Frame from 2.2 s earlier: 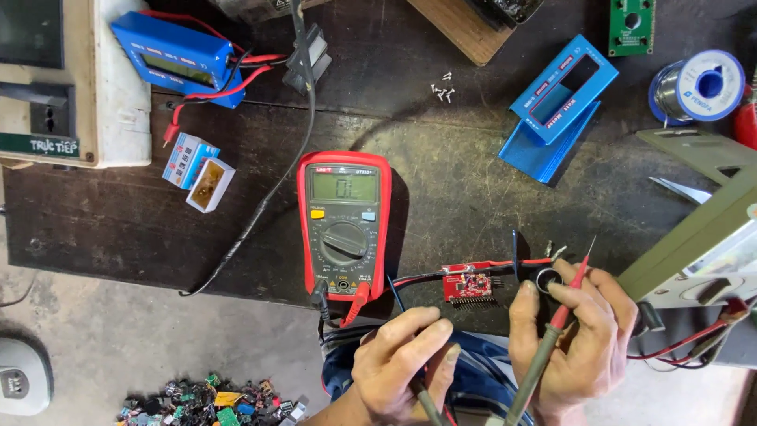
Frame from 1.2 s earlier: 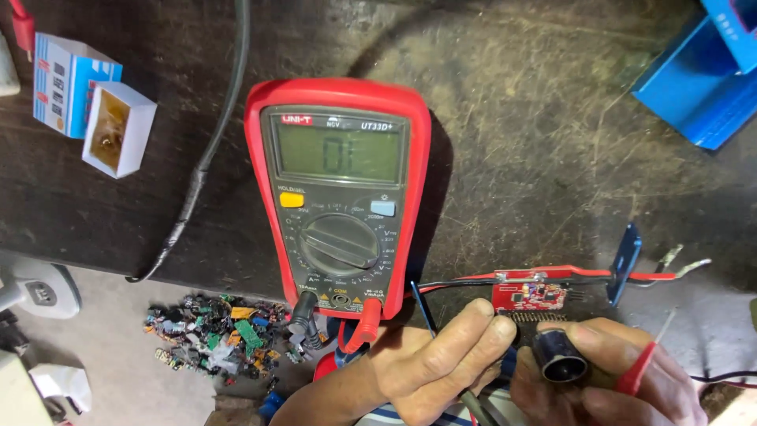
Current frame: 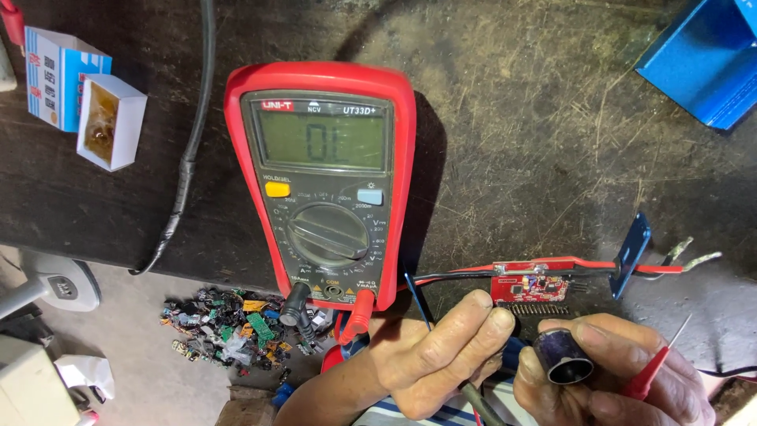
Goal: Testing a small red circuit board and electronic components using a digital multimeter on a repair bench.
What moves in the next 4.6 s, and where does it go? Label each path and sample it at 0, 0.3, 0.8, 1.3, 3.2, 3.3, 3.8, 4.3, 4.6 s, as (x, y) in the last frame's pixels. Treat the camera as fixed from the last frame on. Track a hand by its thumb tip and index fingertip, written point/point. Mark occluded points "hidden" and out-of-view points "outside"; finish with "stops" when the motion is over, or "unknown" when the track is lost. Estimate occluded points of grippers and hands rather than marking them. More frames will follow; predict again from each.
red multimeter probe: (639, 385) (626, 381) (659, 348) (680, 369) (465, 273) (478, 268) (608, 244) (621, 266) (634, 286)
black multimeter probe: (479, 405) (476, 407) (286, 418) (320, 368) hidden hidden outside (347, 403) outside
small black magnifier loupe: (563, 357) (557, 351) (633, 288) (649, 288) stops
multimeter rotary dial: (329, 234) (329, 234) (353, 198) (338, 199) (326, 279) (326, 279) (326, 279) (333, 268) (327, 272)
left hand: (445, 338)/(496, 323) (485, 354)/(498, 325) (243, 301)/(291, 299) (251, 250)/(305, 285) outside outside outside (272, 325)/(322, 356) (313, 314)/(314, 343)
right hand: (575, 396)/(588, 341) (518, 340)/(549, 342) (595, 289)/(633, 308) (634, 297)/(719, 344) (513, 297)/(583, 285) (511, 274)/(566, 268) (587, 249)/(561, 246) unknown

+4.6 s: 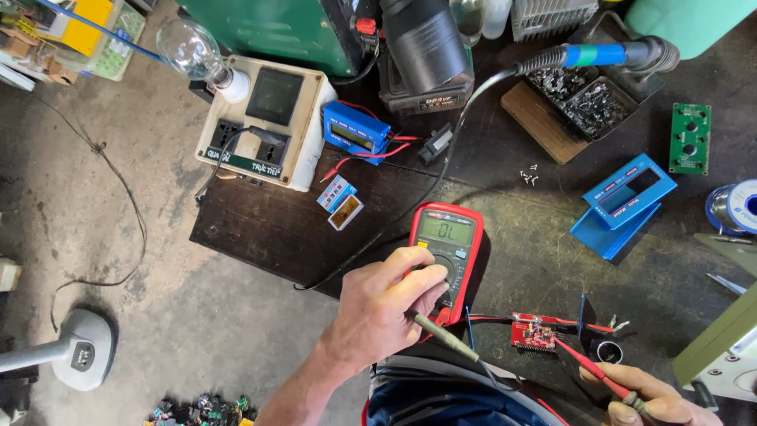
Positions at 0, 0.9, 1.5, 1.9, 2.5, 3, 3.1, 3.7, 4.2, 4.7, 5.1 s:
red multimeter probe: (623, 394) (643, 405) (644, 397) (644, 395) (644, 395) stops
black multimeter probe: (440, 333) (490, 388) (484, 376) (483, 372) stops
left hand: (436, 279)/(442, 280) (525, 374)/(524, 355) (520, 359)/(520, 345) (522, 356)/(520, 343) (518, 354)/(519, 346) (519, 353)/(518, 344) (519, 354)/(520, 345) (522, 352)/(520, 342) (520, 348)/(522, 342) stops
right hand: (641, 396)/(585, 373) (588, 369)/(634, 383) (595, 361)/(640, 384) (590, 364)/(642, 381) (592, 365)/(644, 381) (591, 366)/(644, 381) (591, 366)/(644, 382) (589, 363)/(642, 379) stops

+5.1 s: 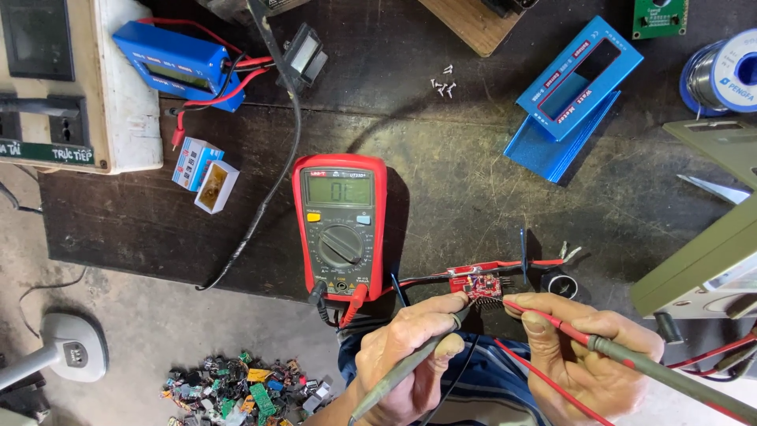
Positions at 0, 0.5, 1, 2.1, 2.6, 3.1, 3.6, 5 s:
red multimeter probe: (594, 343) (593, 343) (583, 339) (587, 343) (593, 344) (594, 346) (628, 390) (614, 376)
black multimeter probe: (403, 369) (403, 369) (393, 382) (397, 379) (398, 378) (401, 374) (401, 383) (437, 349)
left hand: (445, 331)/(451, 323) (452, 344)/(452, 320) (431, 356)/(442, 342) (431, 355)/(440, 341) (449, 352)/(448, 325) (451, 338)/(451, 323) (428, 355)/(437, 348) (441, 371)/(437, 347)
right hand: (537, 313)/(594, 329) (533, 311)/(576, 331) (534, 293)/(542, 335) (531, 300)/(535, 337) (530, 307)/(546, 335) (532, 314)/(574, 333) (588, 373)/(555, 348) (564, 310)/(559, 346)

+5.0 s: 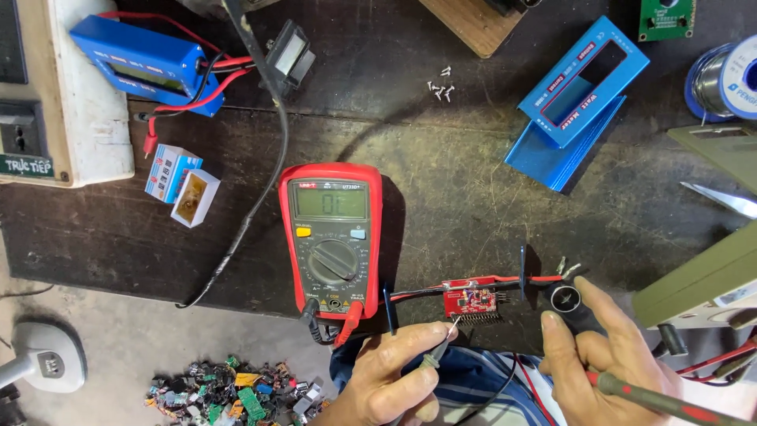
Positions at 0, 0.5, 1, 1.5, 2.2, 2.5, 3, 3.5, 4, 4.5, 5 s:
red multimeter probe: (609, 383) (566, 403) (546, 391) (545, 388) (550, 391) hidden hidden hidden hidden hidden (607, 393)
black multimeter probe: (431, 361) (450, 356) (455, 352) (456, 351) (462, 361) (461, 356) (463, 356) (461, 359) (460, 357) (463, 360) (453, 353)
small black magnifier loupe: (565, 298) (519, 347) (498, 346) (504, 345) (511, 353) (510, 352) (512, 354) (512, 352) (507, 341) (511, 343) (549, 312)
left hand: (435, 384)/(431, 359) (447, 398)/(438, 367) (452, 392)/(439, 366) (448, 398)/(438, 361) (441, 394)/(447, 342) (449, 398)/(441, 369) (448, 398)/(446, 356) (439, 391)/(449, 341) (439, 397)/(447, 353) (441, 402)/(447, 356) (457, 377)/(442, 359)
right hand: (558, 316)/(554, 352) (515, 343)/(533, 327) (495, 344)/(516, 327) (498, 343)/(530, 330) (503, 359)/(532, 338) (505, 366)/(530, 337) (506, 372)/(531, 338) (454, 333)/(468, 294) (347, 257)/(364, 220) (414, 288)/(436, 256) (540, 324)/(571, 295)

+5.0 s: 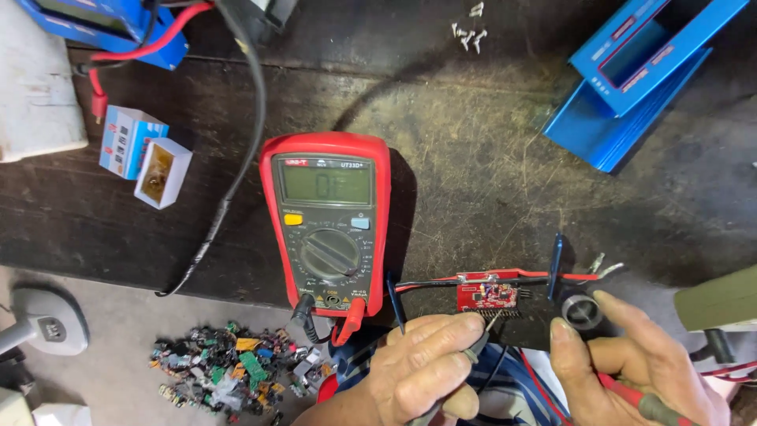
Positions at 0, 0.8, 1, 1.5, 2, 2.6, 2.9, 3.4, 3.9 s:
red multimeter probe: (639, 401) (670, 381) (658, 375) (650, 382) (643, 383) (642, 378) (604, 353) (539, 292) (543, 287)
black multimeter probe: (468, 357) (437, 385) (434, 389) (437, 388) (436, 389) (436, 386) (427, 403) (426, 411) (484, 386)
left hand: (473, 383)/(457, 365) (461, 371)/(459, 347) (460, 364)/(463, 348) (460, 352)/(467, 345) (467, 356)/(471, 347) (461, 343)/(472, 341) (480, 389)/(478, 349) (465, 357)/(468, 373) (472, 388)/(477, 396)
right hand: (564, 320)/(602, 290) (593, 351)/(629, 350) (582, 331)/(622, 341) (576, 333)/(623, 351) (568, 332)/(615, 350) (565, 331)/(620, 349) (561, 315)/(567, 334) (529, 305)/(523, 310) (545, 290)/(531, 292)

